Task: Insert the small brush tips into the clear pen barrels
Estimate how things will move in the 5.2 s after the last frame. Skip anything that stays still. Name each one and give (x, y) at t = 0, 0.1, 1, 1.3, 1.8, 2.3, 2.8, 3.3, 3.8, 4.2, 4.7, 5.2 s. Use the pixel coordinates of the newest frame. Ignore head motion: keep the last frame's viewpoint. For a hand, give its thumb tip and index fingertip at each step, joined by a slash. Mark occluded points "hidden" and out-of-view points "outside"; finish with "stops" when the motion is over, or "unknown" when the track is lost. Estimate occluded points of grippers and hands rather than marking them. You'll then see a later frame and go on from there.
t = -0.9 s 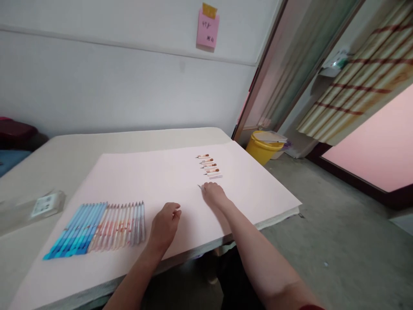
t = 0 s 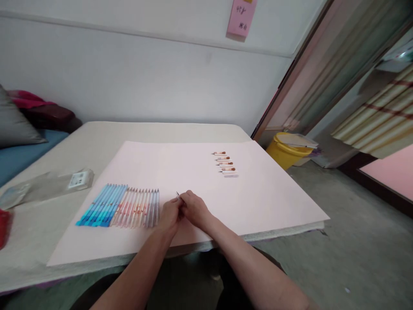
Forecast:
pale blue front pen barrel: hidden (180, 200) (154, 189) (156, 189) (171, 193) (171, 193) (171, 192) (169, 193) (167, 193) (162, 191) (167, 192) (167, 189)
clear lavender rear pen barrel: (231, 177) (231, 177) (231, 177) (231, 177) (231, 177) (231, 177) (231, 177) (222, 182) (213, 187) (186, 198) (181, 198) (180, 198)
left hand: (186, 199)/(186, 199) (183, 196)/(183, 195) (152, 185)/(151, 185) (155, 185)/(155, 185) (174, 188)/(173, 188) (176, 189)/(175, 192) (170, 189)/(169, 190) (170, 189)/(169, 191) (167, 188)/(166, 189) (162, 186)/(161, 187) (168, 187)/(167, 189) (169, 186)/(167, 187)
right hand: (185, 205)/(181, 202) (183, 205)/(181, 199) (187, 203)/(183, 206) (188, 203)/(184, 206) (186, 202)/(184, 201) (187, 202)/(185, 200) (202, 181)/(202, 181) (228, 179)/(228, 178) (219, 187)/(218, 188) (195, 202)/(193, 201) (188, 201)/(188, 203) (186, 202)/(185, 203)

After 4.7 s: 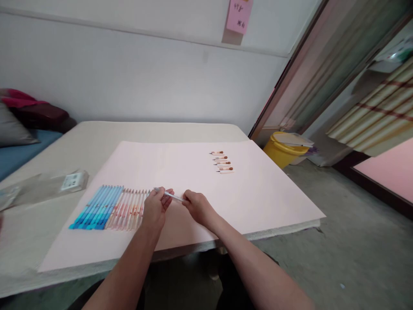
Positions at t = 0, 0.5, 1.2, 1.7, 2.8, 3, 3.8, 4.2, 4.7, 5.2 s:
right hand: (185, 202)/(185, 204) (184, 203)/(182, 203) (179, 204)/(177, 200) (179, 203)/(178, 210) (179, 199)/(174, 204) (178, 200)/(174, 205) (178, 201)/(176, 208) stops

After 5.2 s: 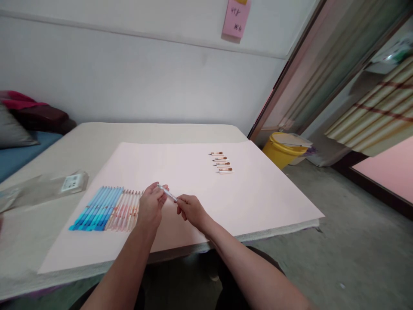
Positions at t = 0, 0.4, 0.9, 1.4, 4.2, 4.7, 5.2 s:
pale blue front pen barrel: (164, 189) (165, 190) (163, 191) (163, 191) (156, 199) stops
clear lavender rear pen barrel: (174, 199) (175, 198) (173, 199) (173, 199) (156, 221) stops
right hand: (177, 201)/(176, 209) (178, 201)/(176, 209) (177, 202)/(175, 209) (177, 201)/(174, 206) (179, 208)/(182, 202) (190, 191)/(188, 189) (226, 173)/(225, 169)

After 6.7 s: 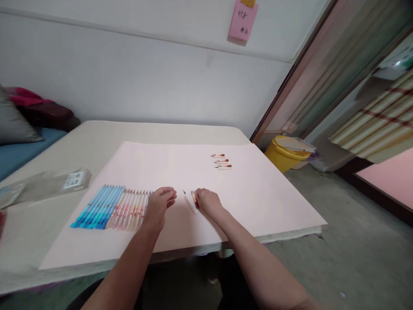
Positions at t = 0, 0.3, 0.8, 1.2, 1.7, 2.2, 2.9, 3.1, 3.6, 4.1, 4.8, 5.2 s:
white pen refill with dark tip: (189, 202) (187, 199) (180, 200) (180, 199) (184, 196) (187, 193) (188, 193) (186, 194) (170, 210) (172, 202) stops
cream front pen barrel: (192, 199) hidden hidden hidden (174, 204) (162, 194) (162, 194) (162, 194) (158, 194) (162, 195) (168, 192) (175, 195)
left hand: (175, 191)/(174, 189) (177, 195)/(175, 193) (181, 203)/(178, 201) (181, 203)/(177, 202) (175, 197)/(172, 198) (161, 191)/(157, 190) (162, 190)/(159, 190) (162, 190)/(159, 189) (158, 190)/(154, 190) (161, 189)/(157, 189) (175, 193)/(172, 191) (182, 198)/(180, 197)
right hand: (198, 198)/(198, 198) (192, 204)/(193, 202) (186, 208)/(187, 206) (184, 204)/(187, 204) (181, 201)/(182, 203) (187, 201)/(188, 201) (194, 199)/(192, 198) (194, 200)/(192, 200) (177, 214)/(176, 218) (181, 204)/(179, 206) (177, 200)/(177, 196) (176, 200)/(179, 192)

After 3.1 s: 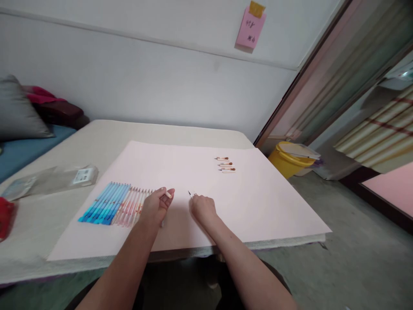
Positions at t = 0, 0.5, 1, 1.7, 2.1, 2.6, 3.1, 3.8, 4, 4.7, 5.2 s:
white pen refill with dark tip: (190, 195) (176, 210) (178, 201) (179, 198) (179, 199) stops
cream front pen barrel: (167, 194) (163, 193) (167, 194) (173, 192) (180, 195) (172, 195) stops
left hand: (168, 190)/(165, 189) (163, 189)/(159, 189) (167, 188)/(162, 188) (180, 192)/(178, 191) (187, 198)/(185, 197) (169, 192)/(167, 191) stops
right hand: (197, 201)/(196, 201) (182, 214)/(180, 218) (186, 204)/(184, 206) (183, 199)/(183, 196) (182, 200)/(184, 192) (208, 181)/(206, 181) (200, 199)/(197, 194) (200, 201)/(196, 195) (200, 201)/(196, 192) (198, 199)/(194, 190) (196, 196)/(193, 191)

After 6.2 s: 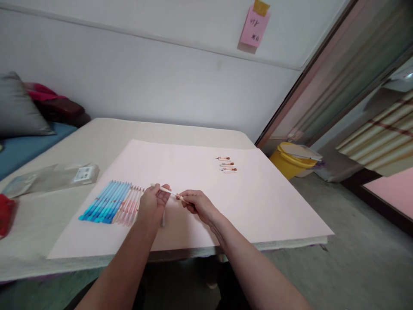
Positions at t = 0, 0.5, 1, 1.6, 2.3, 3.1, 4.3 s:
cream front pen barrel: (162, 189) (160, 188) (168, 189) (174, 187) stops
left hand: (160, 185)/(158, 186) (158, 184)/(155, 185) (169, 185)/(168, 187) (175, 185)/(175, 185) (177, 185)/(179, 187) stops

